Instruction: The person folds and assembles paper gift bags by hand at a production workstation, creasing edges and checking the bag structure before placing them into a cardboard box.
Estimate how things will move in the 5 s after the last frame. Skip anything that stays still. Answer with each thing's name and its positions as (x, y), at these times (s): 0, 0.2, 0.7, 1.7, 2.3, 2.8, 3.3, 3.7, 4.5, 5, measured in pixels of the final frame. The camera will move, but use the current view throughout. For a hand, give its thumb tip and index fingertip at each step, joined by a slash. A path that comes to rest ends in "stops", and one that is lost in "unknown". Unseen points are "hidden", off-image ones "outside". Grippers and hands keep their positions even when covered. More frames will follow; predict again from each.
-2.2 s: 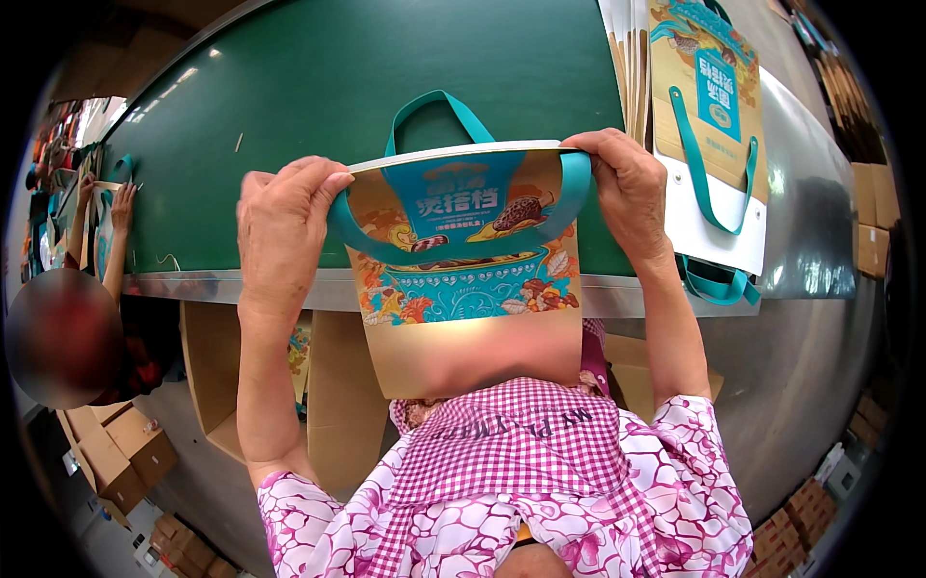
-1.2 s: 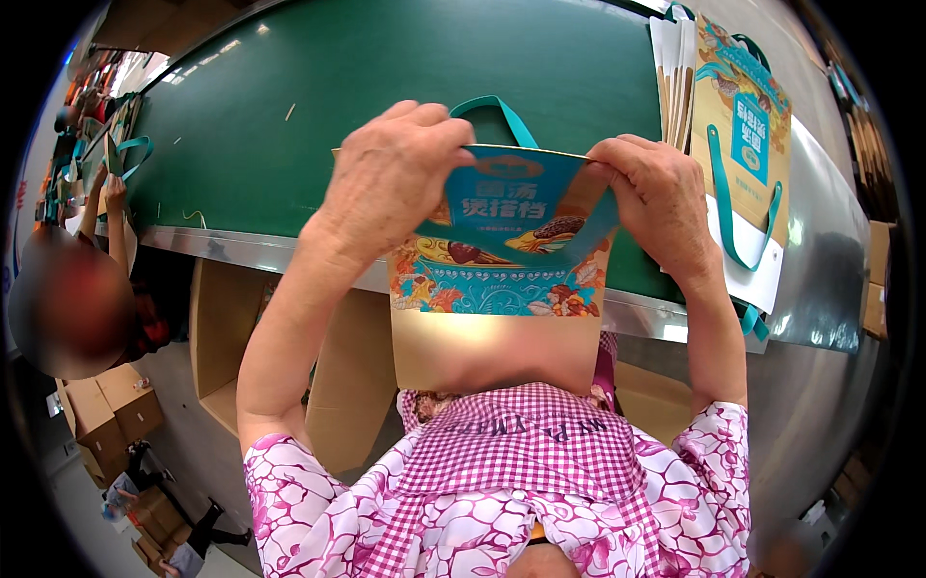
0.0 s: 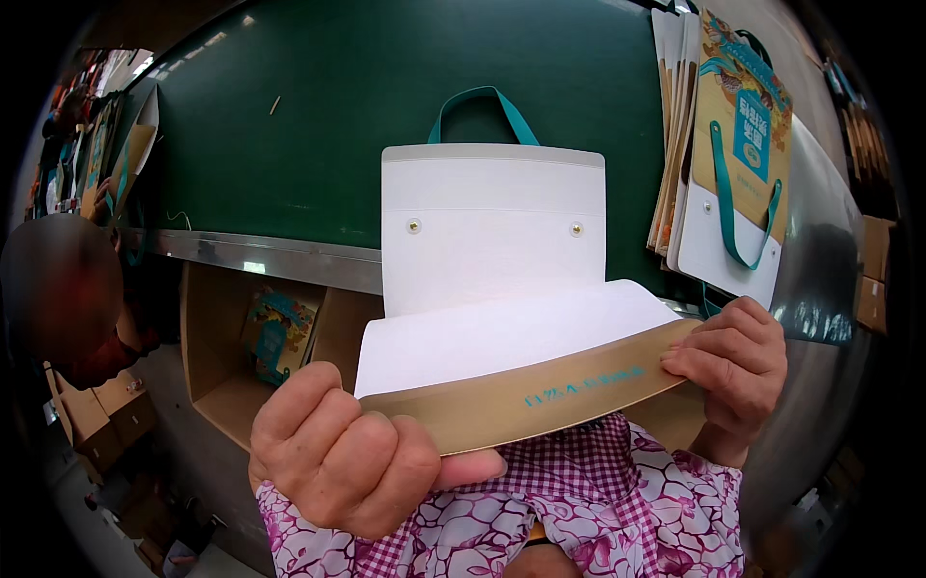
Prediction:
gold and teal paper gift bag: (499, 296) (495, 298) (497, 303) (352, 106) (457, 144) (515, 169) (526, 211) (530, 207) (526, 203) (528, 199)
left hand: (505, 468)/(388, 432) (502, 481)/(382, 438) (387, 199)/(366, 198) (343, 278)/(345, 245) (518, 401)/(522, 355) (383, 348)/(344, 336) (412, 330)/(431, 322) (409, 309)/(411, 272) (523, 328)/(544, 295) (519, 328)/(546, 294)
right hand: (671, 373)/(672, 354) (672, 371)/(674, 351) (678, 370)/(683, 348) (759, 35)/(748, 13) (500, 287)/(476, 265) (574, 302)/(563, 281) (607, 312)/(592, 295) (609, 327)/(602, 316) (603, 297)/(626, 269) (562, 306)/(575, 300)

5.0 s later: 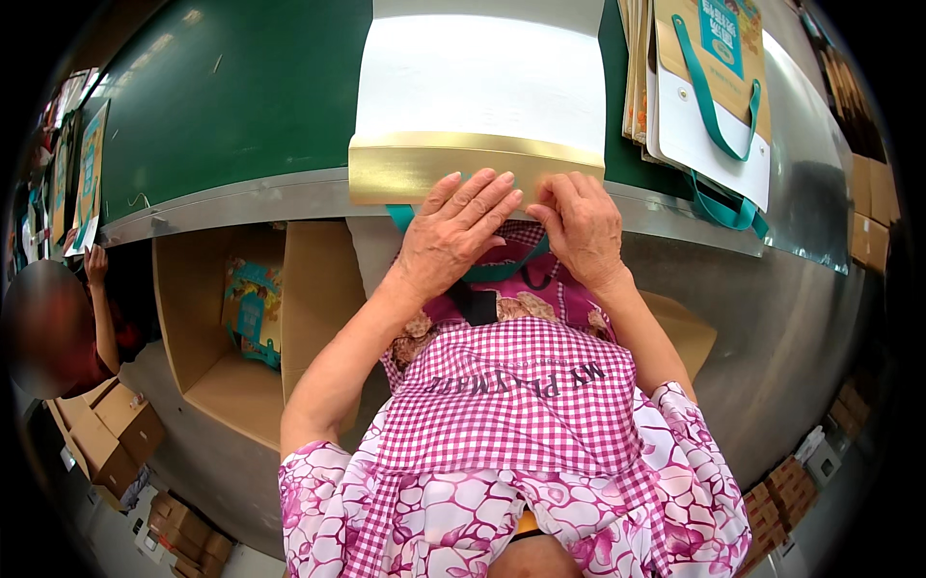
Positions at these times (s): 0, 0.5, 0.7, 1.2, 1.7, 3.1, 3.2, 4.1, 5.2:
gold and teal paper gift bag: (480, 94) (483, 85) (477, 68) (469, 32) (469, 29) (442, 7) (441, 7) (387, 56) (387, 56)
gold and teal paper gift bag: (90, 176) (90, 176) (90, 176) (90, 176) (90, 176) (90, 176) (90, 176) (90, 176) (120, 155)
left hand: (492, 240)/(515, 193) (388, 219)/(380, 172) (376, 202)/(334, 163) (386, 170)/(349, 142) (400, 182)/(392, 151) (188, 203)/(178, 200) (191, 203)/(180, 198) (145, 193)/(145, 200) (151, 191)/(148, 184)
right hand: (537, 206)/(550, 196) (537, 213)/(561, 201) (540, 216)/(559, 194) (553, 217)/(547, 164) (605, 213)/(581, 165) (546, 153)/(534, 97) (546, 151)/(534, 96) (196, 135)/(179, 122) (114, 109)/(102, 93)

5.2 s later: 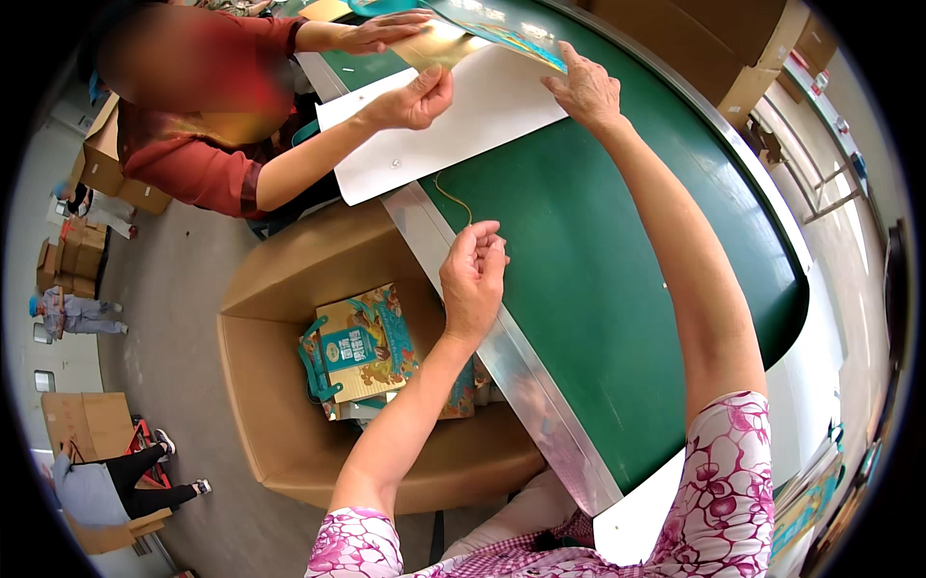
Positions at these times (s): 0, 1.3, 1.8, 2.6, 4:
gold and teal paper gift bag: (463, 94) (551, 140) (551, 140) (517, 38) (517, 38)
left hand: (497, 243)/(498, 226) (541, 212)/(540, 173) (552, 210)/(557, 174) (558, 200)/(548, 175) (600, 419)/(602, 390)
right hand: (544, 79)/(558, 44) (681, 109)/(668, 103) (690, 106)/(676, 96) (600, 253)/(606, 225) (644, 527)/(647, 498)

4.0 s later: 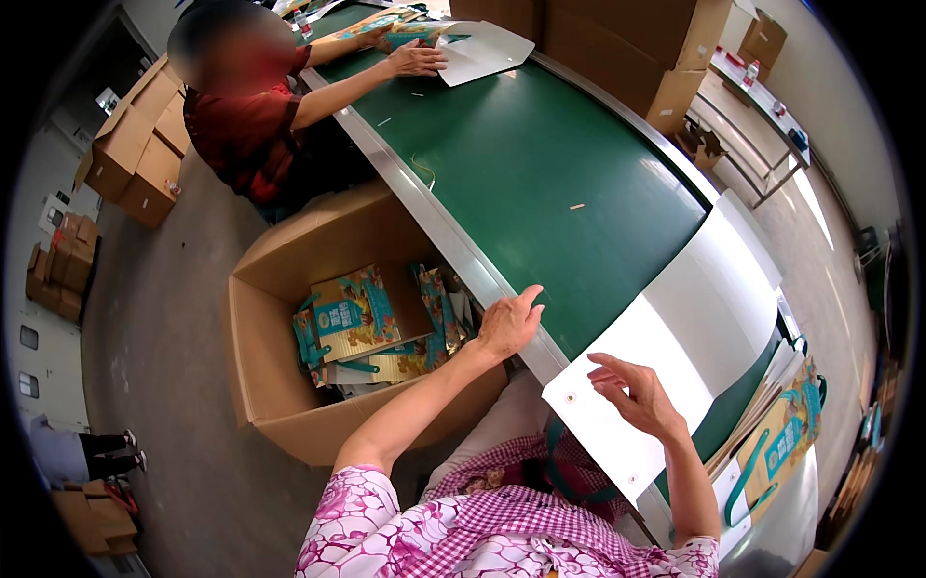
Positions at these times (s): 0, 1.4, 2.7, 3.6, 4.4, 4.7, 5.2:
gold and teal paper gift bag: (677, 340) (677, 340) (646, 411) (636, 424) (622, 423) (623, 424) (667, 396)
left hand: (539, 307)/(538, 287) (521, 351)/(548, 334) (575, 392)/(594, 349) (582, 322)/(596, 319) (658, 298)/(669, 289) (634, 315)/(642, 310) (623, 328)/(628, 327)
right hand: (598, 386)/(591, 357) (671, 497)/(680, 472) (650, 558)/(655, 544) outside/(661, 557) outside/(662, 556) outside/(663, 558) (725, 522)/(731, 508)

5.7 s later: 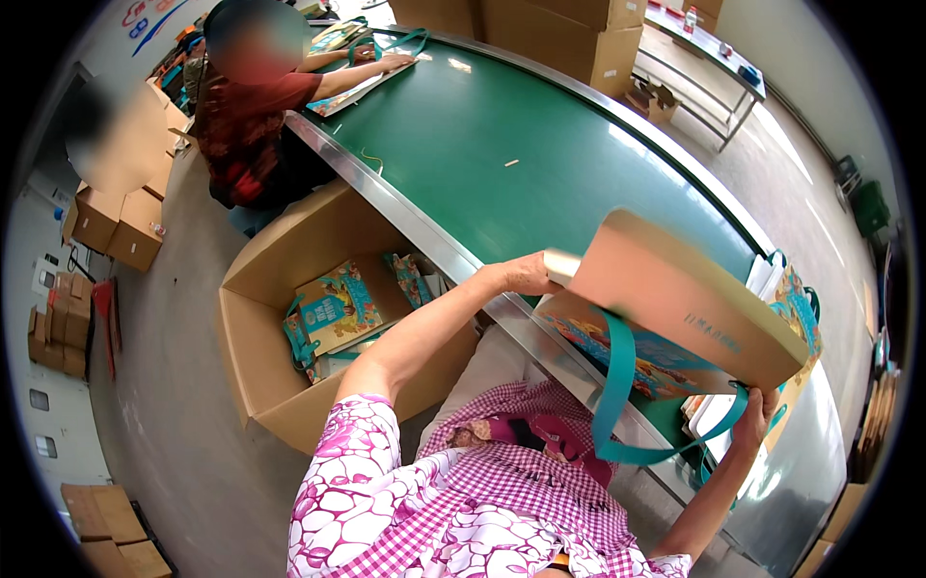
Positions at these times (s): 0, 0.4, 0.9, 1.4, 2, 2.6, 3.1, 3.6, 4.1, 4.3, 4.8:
gold and teal paper gift bag: (658, 325) (700, 328) (769, 416) (581, 328) (326, 319) (358, 334) (358, 334) (358, 334) hidden hidden hidden
gold and teal paper gift bag: (796, 318) (796, 318) (796, 318) (796, 318) (796, 318) (796, 318) (792, 419) (787, 435) (714, 380) (651, 312) (657, 276)
left hand: (567, 286)/(576, 275) (593, 284)/(612, 267) (556, 408)/(568, 350) (376, 478)/(371, 349) (268, 331)/(244, 312) (495, 366)/(505, 345) (590, 393)/(609, 385) (722, 411)/(721, 394) (725, 339)/(725, 315) (670, 242)/(666, 225) (599, 361)/(607, 337)
right hand: (754, 392)/(754, 372) (812, 365)/(818, 344) unknown

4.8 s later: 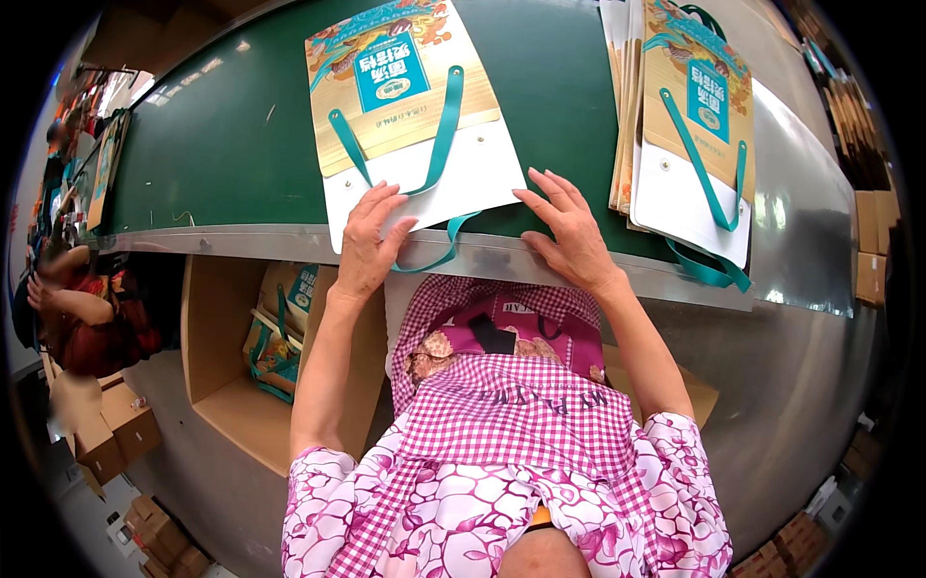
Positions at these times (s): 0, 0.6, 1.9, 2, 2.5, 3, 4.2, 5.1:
gold and teal paper gift bag: (409, 116) (400, 121) (402, 127) (404, 129) (404, 136) (409, 137) (421, 126) (430, 123)
left hand: (407, 220)/(400, 198) (381, 166)/(381, 141) (419, 232)/(417, 212) (415, 233)/(413, 216) (414, 224)/(413, 220) (417, 216)/(402, 218) (384, 209)/(360, 207) (435, 203)/(408, 196)
right hand: (531, 234)/(519, 193) (524, 203)/(505, 192) (514, 197)/(497, 186) (519, 197)/(502, 187) (513, 205)/(498, 200) (493, 194)/(499, 192) (513, 183)/(526, 174) (474, 185)/(508, 178)

